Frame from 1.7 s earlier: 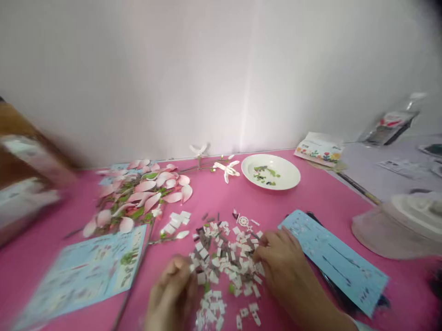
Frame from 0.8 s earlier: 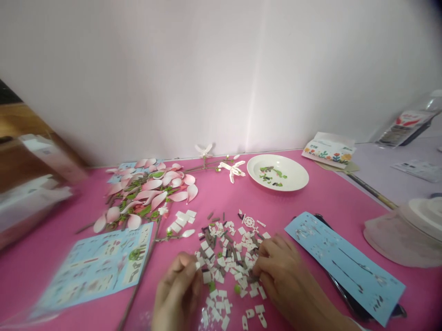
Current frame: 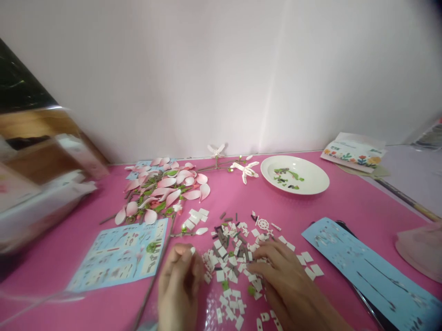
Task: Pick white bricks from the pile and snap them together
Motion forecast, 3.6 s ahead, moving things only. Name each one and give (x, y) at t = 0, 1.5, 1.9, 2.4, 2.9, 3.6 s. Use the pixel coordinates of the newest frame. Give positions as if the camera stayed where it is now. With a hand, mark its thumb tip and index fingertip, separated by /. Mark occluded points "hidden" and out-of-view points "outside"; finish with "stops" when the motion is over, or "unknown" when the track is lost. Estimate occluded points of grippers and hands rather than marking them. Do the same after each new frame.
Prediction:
white brick assembly: (193, 250) (208, 256) (219, 261) (237, 276) (243, 287) (244, 287)
left hand: (191, 244)/(189, 265) (204, 249)/(202, 272) (219, 255)/(211, 273) (236, 274)/(230, 289) (243, 286)/(240, 300) (242, 286)/(240, 300)
right hand: (269, 275)/(249, 277) (252, 284)/(239, 289) (253, 281)/(243, 290) (258, 283)/(254, 294) (258, 287)/(259, 297) (252, 290)/(247, 293)

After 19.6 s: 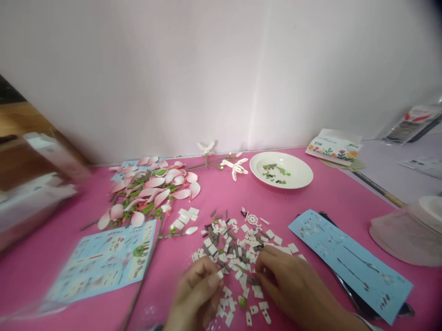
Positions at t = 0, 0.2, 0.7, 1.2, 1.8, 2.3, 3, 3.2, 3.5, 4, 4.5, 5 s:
white brick assembly: (220, 275) (222, 277) (232, 284) (231, 286) (233, 296) (233, 298) (233, 302) (241, 297) (239, 326) hidden hidden hidden
small white brick: hidden hidden (248, 281) (244, 289) (241, 294) (240, 298) hidden hidden hidden hidden hidden hidden
left hand: (217, 269)/(215, 286) (221, 272)/(218, 287) (236, 284)/(231, 291) (239, 288)/(235, 291) (242, 300)/(235, 301) (240, 299)/(235, 307) (236, 303)/(233, 308) (236, 293)/(236, 302) (220, 269)/(221, 273) (222, 271)/(224, 276) (223, 270)/(224, 281) (230, 279)/(231, 283)
right hand: (263, 269)/(262, 278) (257, 272)/(262, 277) (255, 270)/(258, 286) (244, 285)/(249, 288) (243, 290)/(249, 297) (246, 297)/(251, 306) (248, 302)/(246, 311) (249, 294)/(246, 304) (261, 315)/outside outside (265, 315)/outside (250, 295)/(248, 305)

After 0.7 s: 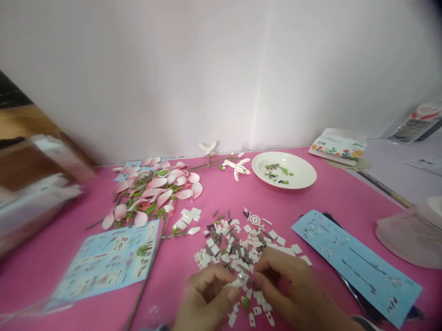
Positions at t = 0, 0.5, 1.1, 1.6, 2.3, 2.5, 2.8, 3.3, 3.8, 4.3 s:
white brick assembly: (235, 284) (234, 286) (236, 296) (235, 299) (235, 303) (244, 298) (242, 327) hidden hidden hidden
small white brick: (251, 281) (247, 289) (244, 294) (243, 298) hidden hidden hidden hidden hidden hidden
left hand: (239, 285)/(234, 292) (242, 288)/(238, 291) (245, 300)/(238, 302) (243, 300)/(238, 308) (239, 304)/(236, 309) (239, 294)/(239, 303) (223, 270)/(224, 274) (224, 271)/(227, 277) (226, 270)/(227, 281) (233, 279)/(234, 283)
right hand: (258, 271)/(261, 286) (246, 286)/(252, 289) (246, 291)/(252, 298) (249, 297)/(254, 307) (251, 303)/(249, 312) (252, 295)/(249, 305) (264, 317)/outside outside (268, 316)/outside (252, 295)/(251, 306)

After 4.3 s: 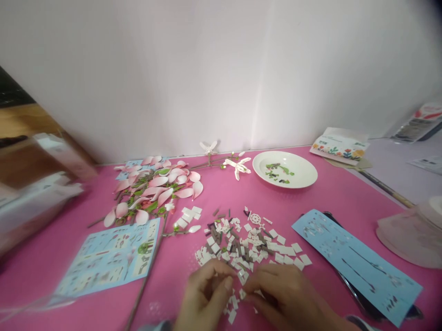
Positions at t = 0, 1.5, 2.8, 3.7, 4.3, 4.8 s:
small white brick: (242, 294) (205, 251) (224, 267) (223, 267) (223, 267) (218, 258)
left hand: (233, 277)/(234, 281) (203, 246)/(197, 271) (224, 261)/(217, 277) (224, 259)/(217, 279) (224, 259)/(217, 279) (218, 255)/(216, 274)
right hand: (253, 293)/(251, 304) (251, 274)/(240, 283) (256, 259)/(248, 268) (272, 250)/(258, 239) (268, 245)/(257, 229) (262, 250)/(248, 235)

